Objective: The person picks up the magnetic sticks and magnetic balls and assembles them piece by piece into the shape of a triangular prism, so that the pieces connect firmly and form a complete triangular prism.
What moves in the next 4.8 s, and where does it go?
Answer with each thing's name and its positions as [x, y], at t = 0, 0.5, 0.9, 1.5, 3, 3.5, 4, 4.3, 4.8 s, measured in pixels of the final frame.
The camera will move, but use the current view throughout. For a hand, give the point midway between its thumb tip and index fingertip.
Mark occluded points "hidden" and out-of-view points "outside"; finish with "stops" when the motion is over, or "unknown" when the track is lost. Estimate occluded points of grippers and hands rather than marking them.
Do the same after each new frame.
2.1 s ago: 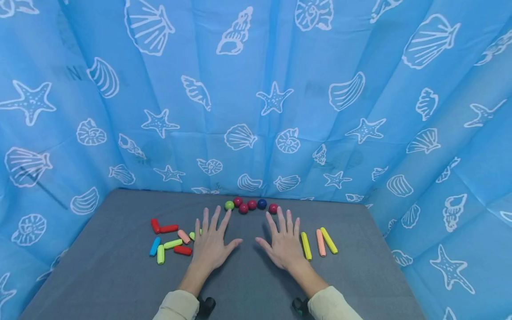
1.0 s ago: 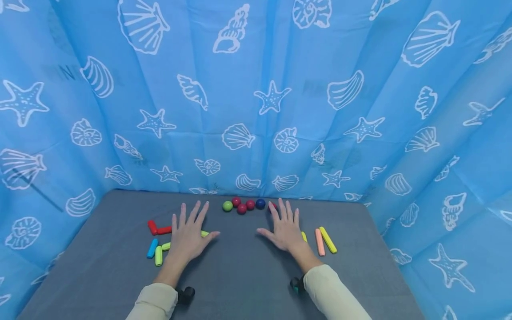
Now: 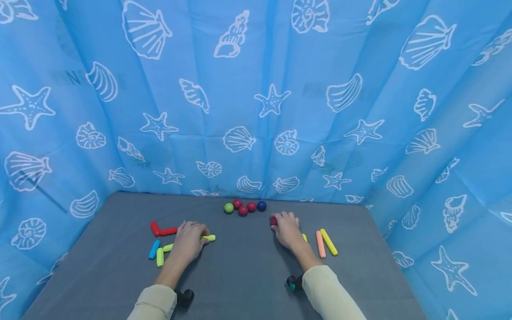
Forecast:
short lime green magnetic stick: [209, 237] [222, 235] [242, 251] [248, 257] stops
red magnetic ball: [274, 221] [272, 234] [263, 252] stops
green magnetic ball: [229, 208] [229, 208] [229, 208] [229, 208] [219, 210] [228, 252] [233, 256] stops
left hand: [214, 238] [228, 238] [248, 253] [255, 260] [228, 210] [237, 254] [242, 259] [228, 248] [200, 240]
right hand: [276, 222] [274, 235] [265, 253] stops

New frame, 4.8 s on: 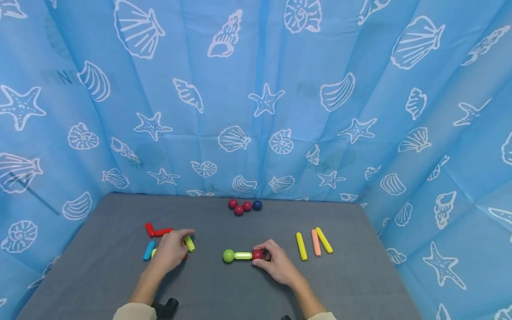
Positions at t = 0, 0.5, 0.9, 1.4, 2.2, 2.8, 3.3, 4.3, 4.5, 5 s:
short lime green magnetic stick: [243, 256] [243, 256] [243, 256] [243, 256] [243, 256] [243, 256] [243, 256] [237, 253] [237, 245] [236, 238]
red magnetic ball: [258, 254] [257, 254] [258, 255] [257, 255] [254, 257] [254, 257] [254, 257] [243, 266] [236, 258] [230, 249]
green magnetic ball: [228, 256] [228, 256] [228, 256] [228, 256] [226, 253] [225, 253] [226, 253] [229, 240] [238, 232] [243, 226]
short lime green magnetic stick: [190, 244] [215, 242] [232, 232] [237, 239] [233, 241] [233, 241] [233, 241] [243, 239] [249, 238] [251, 235]
dark blue magnetic ball: [258, 205] [258, 205] [258, 205] [258, 205] [258, 205] [258, 208] [253, 228] [257, 238] [262, 244] [262, 244]
left hand: [195, 240] [221, 244] [238, 234] [242, 241] [236, 253] [235, 253] [235, 252] [237, 242] [245, 254] [233, 247]
right hand: [258, 255] [258, 255] [258, 255] [258, 256] [259, 233] [262, 207] [258, 226] [258, 239] [263, 245] [264, 245]

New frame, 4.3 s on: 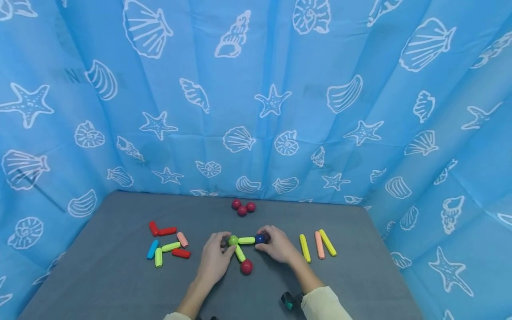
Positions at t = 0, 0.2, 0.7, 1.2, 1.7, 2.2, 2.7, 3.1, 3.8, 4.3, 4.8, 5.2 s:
short lime green magnetic stick: [240, 253] [240, 246] [240, 239] [242, 237] stops
red magnetic ball: [246, 267] [240, 259] [233, 250] [233, 251] [233, 251] [233, 251] [233, 251] [234, 250] [238, 249] stops
green magnetic ball: [233, 240] [241, 232] [246, 227] stops
short lime green magnetic stick: [246, 240] [252, 239] [255, 236] stops
short pink magnetic stick: [182, 239] [182, 239] [182, 239] [182, 239] [201, 236] [248, 242] [253, 248] stops
left hand: [240, 243] [249, 255] [237, 248] [185, 236] [206, 237] [252, 244] [256, 250] [242, 251] [244, 250] [197, 251] [189, 254] [195, 249]

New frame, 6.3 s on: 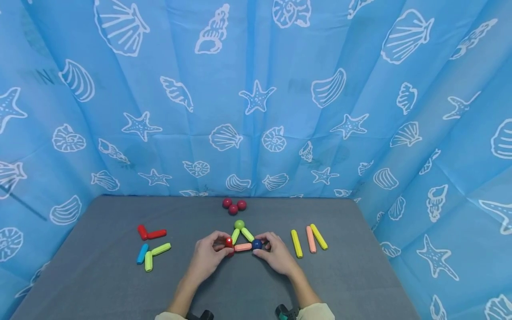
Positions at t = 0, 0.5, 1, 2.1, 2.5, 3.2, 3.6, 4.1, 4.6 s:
short lime green magnetic stick: [235, 236] [235, 236] [235, 236] [235, 236] [235, 237] [246, 241] [248, 237] stops
red magnetic ball: [230, 252] [230, 252] [230, 252] [230, 252] [228, 249] [233, 242] [235, 234] stops
green magnetic ball: [239, 225] [239, 225] [239, 225] [239, 225] [242, 226] [260, 241] stops
short lime green magnetic stick: [247, 235] [247, 235] [247, 235] [247, 235] [248, 238] [251, 253] stops
dark blue magnetic ball: [257, 244] [257, 244] [257, 244] [257, 244] [254, 250] [243, 267] [240, 262] stops
short red magnetic stick: [229, 243] [229, 244] [229, 244] [229, 244] [226, 242] [233, 234] [236, 226] stops
red magnetic ball: [233, 210] [233, 210] [235, 213] [228, 236] [225, 235] [232, 224] [236, 217] stops
short lime green magnetic stick: [161, 249] [161, 249] [161, 249] [161, 249] [161, 249] [161, 249] [161, 249] [164, 246] [208, 235]
left hand: [236, 243] [234, 213] [241, 215] [235, 236] [233, 245] [232, 233] [176, 240] [172, 246] [214, 237]

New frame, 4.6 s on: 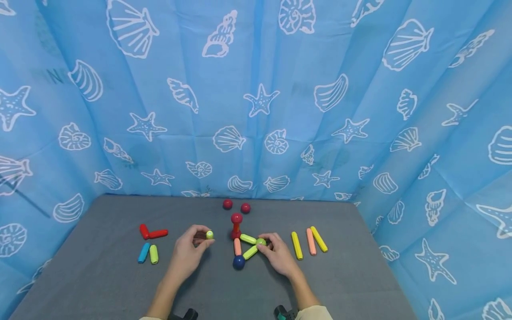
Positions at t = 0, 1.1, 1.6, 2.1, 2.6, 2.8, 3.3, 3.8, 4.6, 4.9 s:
red magnetic ball: [235, 236] [235, 236] [235, 236] [235, 236] [235, 236] [235, 236] [235, 236] [236, 233] [231, 246] [231, 246]
green magnetic ball: [261, 243] [263, 241] [264, 242] [264, 242] [263, 242] [264, 242] [264, 241] [243, 224] stops
dark blue magnetic ball: [239, 262] [239, 262] [239, 262] [239, 262] [239, 262] [239, 262] [239, 262] [242, 262] [259, 248] [259, 248]
short red magnetic stick: [236, 228] [236, 228] [236, 228] [236, 228] [236, 228] [236, 228] [236, 228] [237, 226] [231, 240] [231, 241]
red magnetic ball: [237, 218] [237, 218] [237, 218] [237, 218] [237, 218] [237, 218] [237, 218] [237, 217] [231, 233] [231, 233]
short lime green magnetic stick: [210, 235] [243, 253] [243, 253] [243, 253] [243, 253] [243, 253] [243, 253] [242, 253] [259, 242] [259, 242]
red magnetic ball: [227, 204] [227, 204] [228, 203] [218, 203] [241, 235] [243, 242] [243, 243] [243, 243] [259, 232] [259, 232]
left hand: [216, 237] [228, 210] [234, 203] [225, 203] [248, 236] [251, 241] [239, 223] [243, 230] [241, 246] [240, 247]
right hand: [263, 242] [265, 239] [265, 240] [265, 240] [265, 240] [265, 240] [266, 241] [246, 258] [272, 243] [279, 246]

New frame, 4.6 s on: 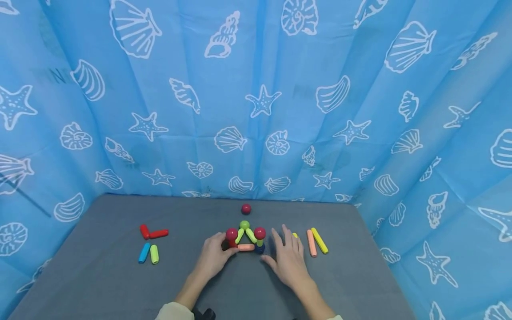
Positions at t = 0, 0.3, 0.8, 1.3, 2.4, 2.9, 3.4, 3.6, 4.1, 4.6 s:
long yellow magnetic stick: [295, 236] [289, 241] [279, 246] [266, 210] [242, 237] [247, 239] stops
left hand: [241, 246] [241, 248] [240, 247] [240, 247] [241, 247] [241, 247] [241, 247] [241, 247] [207, 242] [165, 251]
right hand: [272, 244] [279, 247] [285, 244] [269, 210] [245, 237] [258, 243] stops

